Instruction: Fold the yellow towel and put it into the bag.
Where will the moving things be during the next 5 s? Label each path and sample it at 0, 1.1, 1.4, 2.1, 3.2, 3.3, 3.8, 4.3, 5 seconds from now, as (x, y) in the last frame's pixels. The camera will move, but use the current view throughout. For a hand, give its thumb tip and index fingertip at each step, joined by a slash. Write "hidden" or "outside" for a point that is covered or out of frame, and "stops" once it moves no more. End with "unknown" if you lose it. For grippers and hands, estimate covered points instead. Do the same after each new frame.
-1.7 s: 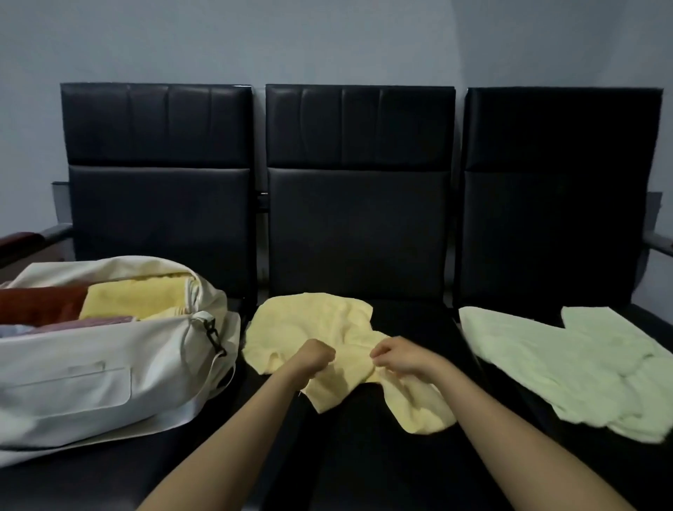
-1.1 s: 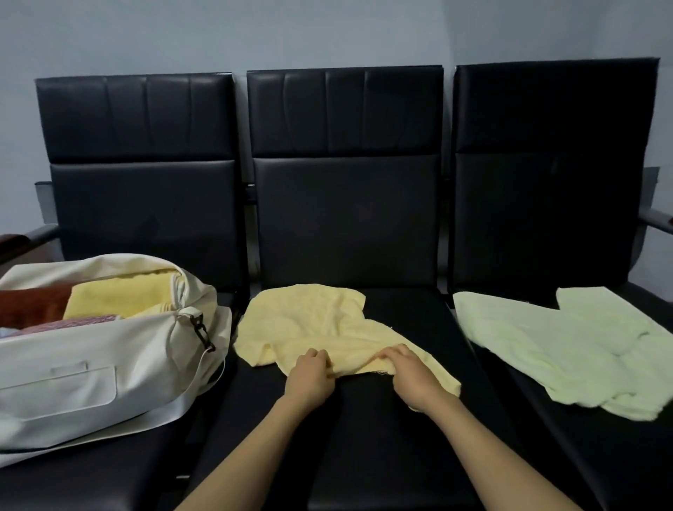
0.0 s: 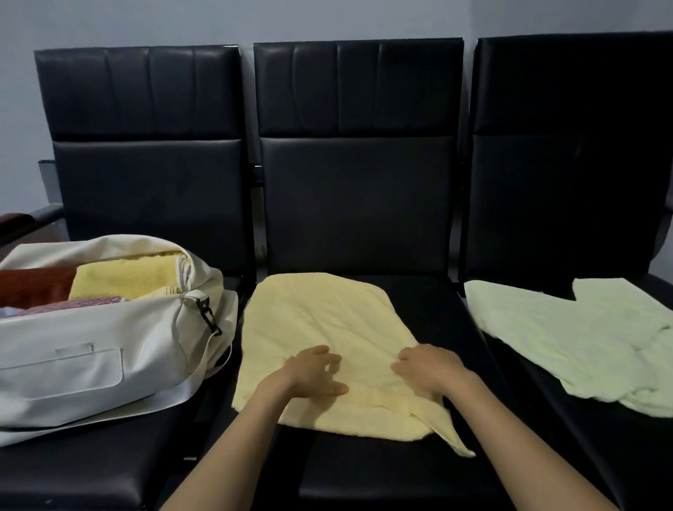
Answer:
yellow towel with stripes: (336, 353) (361, 395) (365, 407) (375, 416) (377, 417) (378, 416) (377, 389) (380, 374) (368, 356)
left hand: (346, 385)/(337, 354) (344, 366)/(338, 377) (317, 334)/(316, 317) (336, 345)/(332, 357) (357, 332)/(356, 327) (355, 338)/(361, 329) (325, 343)/(324, 331) (368, 380)/(356, 358) (372, 396)/(355, 380)
right hand: (394, 360)/(398, 355) (412, 363)/(423, 366) (402, 330)/(410, 319) (393, 363)/(420, 385) (390, 363)/(376, 321) (387, 354)/(376, 343) (434, 288)/(425, 286) (394, 383)/(392, 364) (404, 355)/(398, 352)

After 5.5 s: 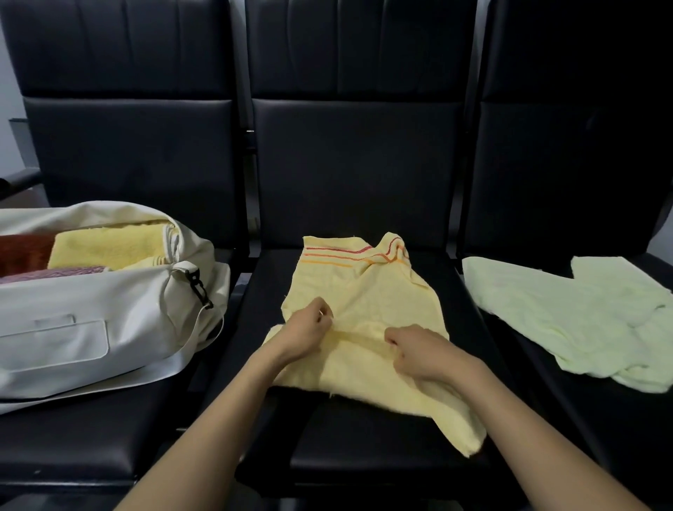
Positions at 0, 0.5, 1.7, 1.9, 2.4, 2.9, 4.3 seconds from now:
yellow towel with stripes: (360, 329) (356, 315) (355, 366) (353, 343) (359, 354) (355, 353) (378, 301)
left hand: (325, 313)/(330, 318) (318, 324)/(314, 328) (288, 310)/(286, 318) (283, 267)/(284, 274) (280, 292)/(278, 294) (281, 301)/(276, 303) (236, 140)/(238, 148)
right hand: (404, 355)/(394, 355) (407, 321)/(403, 328) (426, 323)/(428, 333) (433, 278)/(428, 280) (417, 290)/(421, 289) (422, 298)/(424, 296) (524, 147)/(511, 155)

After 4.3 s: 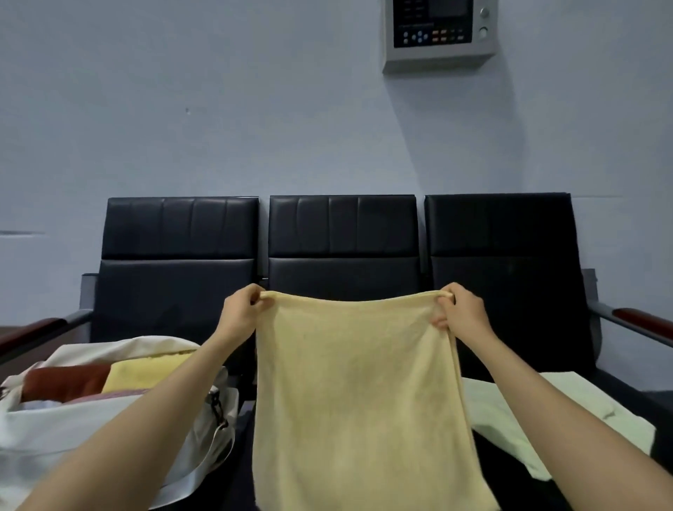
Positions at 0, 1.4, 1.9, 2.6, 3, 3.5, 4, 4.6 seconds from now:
yellow towel with stripes: (363, 406) (359, 461) (352, 460) (371, 464) (366, 463) (371, 463) (370, 430) (355, 424)
left hand: (269, 296)/(269, 300) (286, 406)/(281, 414) (291, 431)/(281, 443) (372, 416)/(378, 431) (329, 429)/(333, 429) (346, 436)/(325, 448) (369, 401)/(370, 403) (332, 389)/(320, 377)
right hand: (442, 296)/(436, 300) (425, 412)/(430, 410) (369, 445)/(367, 429) (392, 420)/(386, 433) (380, 432)/(389, 422) (399, 431)/(402, 421) (387, 412)/(392, 418) (380, 406)/(378, 385)

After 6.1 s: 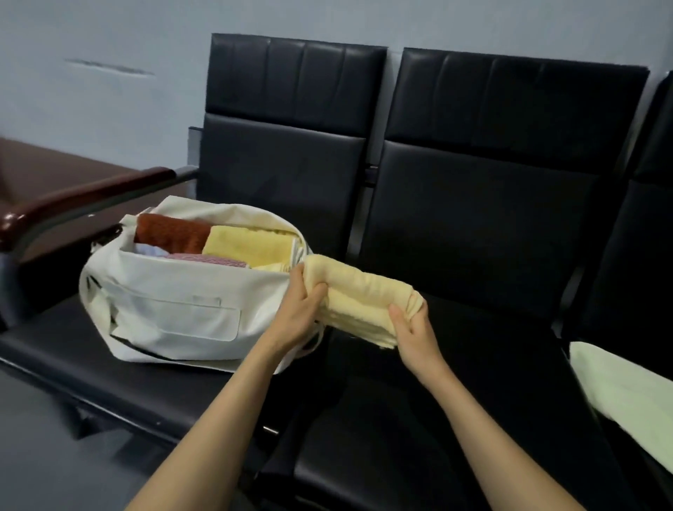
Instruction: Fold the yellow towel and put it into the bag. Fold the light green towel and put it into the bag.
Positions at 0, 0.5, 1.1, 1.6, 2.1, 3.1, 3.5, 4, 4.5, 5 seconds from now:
yellow towel with stripes: (360, 300) (202, 203) (203, 232) (197, 235) (215, 211) (208, 219) (209, 219) (208, 211) (223, 221) (223, 221)
left hand: (325, 284)/(319, 264) (167, 189)/(145, 179) (210, 244)/(209, 233) (177, 237)/(165, 236) (195, 194)/(191, 200) (178, 201)/(176, 197) (203, 205)/(201, 202) (231, 224)/(230, 217) (510, 307)/(505, 304) outside/(666, 415)
right hand: (389, 303)/(397, 290) (231, 197)/(264, 188) (232, 243)/(232, 246) (225, 242)/(251, 227) (247, 204)/(269, 201) (238, 211)/(252, 194) (223, 216)/(225, 212) (289, 242)/(281, 224) (616, 322)/(605, 307) outside

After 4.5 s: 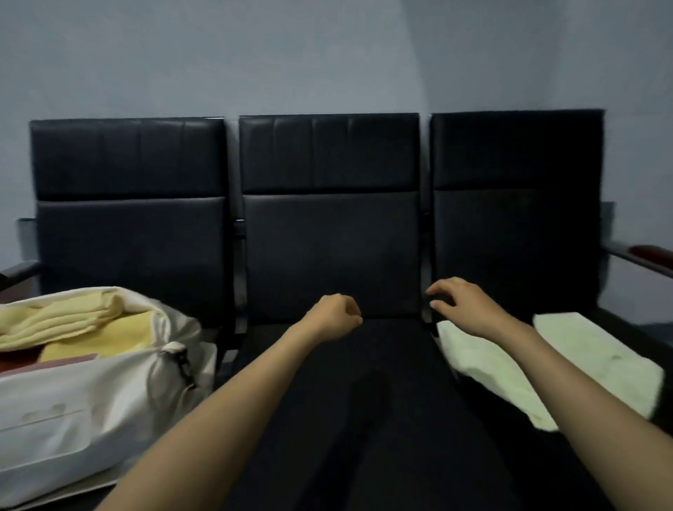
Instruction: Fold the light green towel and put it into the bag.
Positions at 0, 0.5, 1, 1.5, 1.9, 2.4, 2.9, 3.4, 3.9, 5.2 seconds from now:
light green towel: (563, 367) (563, 367) (569, 367) (558, 385) (466, 353) (319, 329) (323, 346) (338, 364) (327, 391) (342, 415)
left hand: (361, 316)/(360, 314) (505, 375)/(498, 360) (496, 349)/(495, 357) (531, 401)/(517, 404) (441, 322)/(449, 323) (281, 291)/(272, 298) (300, 391)/(307, 379) (325, 356)/(310, 372) (338, 414)/(321, 408) (279, 438)/(269, 432)
right hand: (431, 303)/(425, 294) (579, 392)/(582, 371) (549, 370)/(539, 376) (568, 399)/(572, 401) (482, 329)/(476, 325) (354, 288)/(353, 277) (340, 389)/(341, 362) (374, 351)/(361, 357) (356, 413)/(355, 405) (405, 395)/(408, 402)

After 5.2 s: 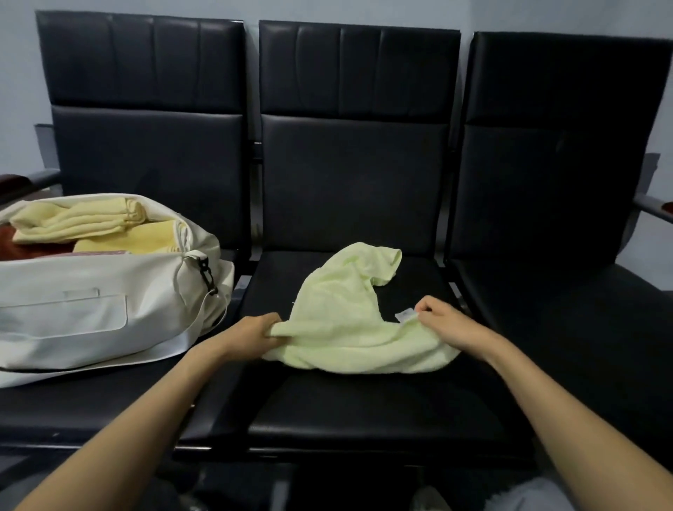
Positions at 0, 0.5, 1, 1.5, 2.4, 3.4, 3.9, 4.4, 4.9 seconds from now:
light green towel: (352, 321) (340, 311) (350, 312) (349, 266) (344, 327) (349, 332) (341, 332) (349, 341) (346, 334)
left hand: (290, 341)/(281, 336) (257, 306)/(263, 306) (281, 343)/(283, 326) (277, 284)/(289, 270) (298, 352)/(295, 311) (304, 302)/(301, 306) (281, 294)/(273, 282) (306, 301)/(299, 301) (287, 262)/(285, 273)
right hand: (411, 315)/(414, 321) (381, 368)/(384, 359) (388, 323)/(378, 309) (407, 281)/(392, 283) (385, 362)/(395, 351) (395, 312)/(396, 304) (385, 307)/(397, 288) (392, 297)/(403, 299) (391, 276)/(390, 272)

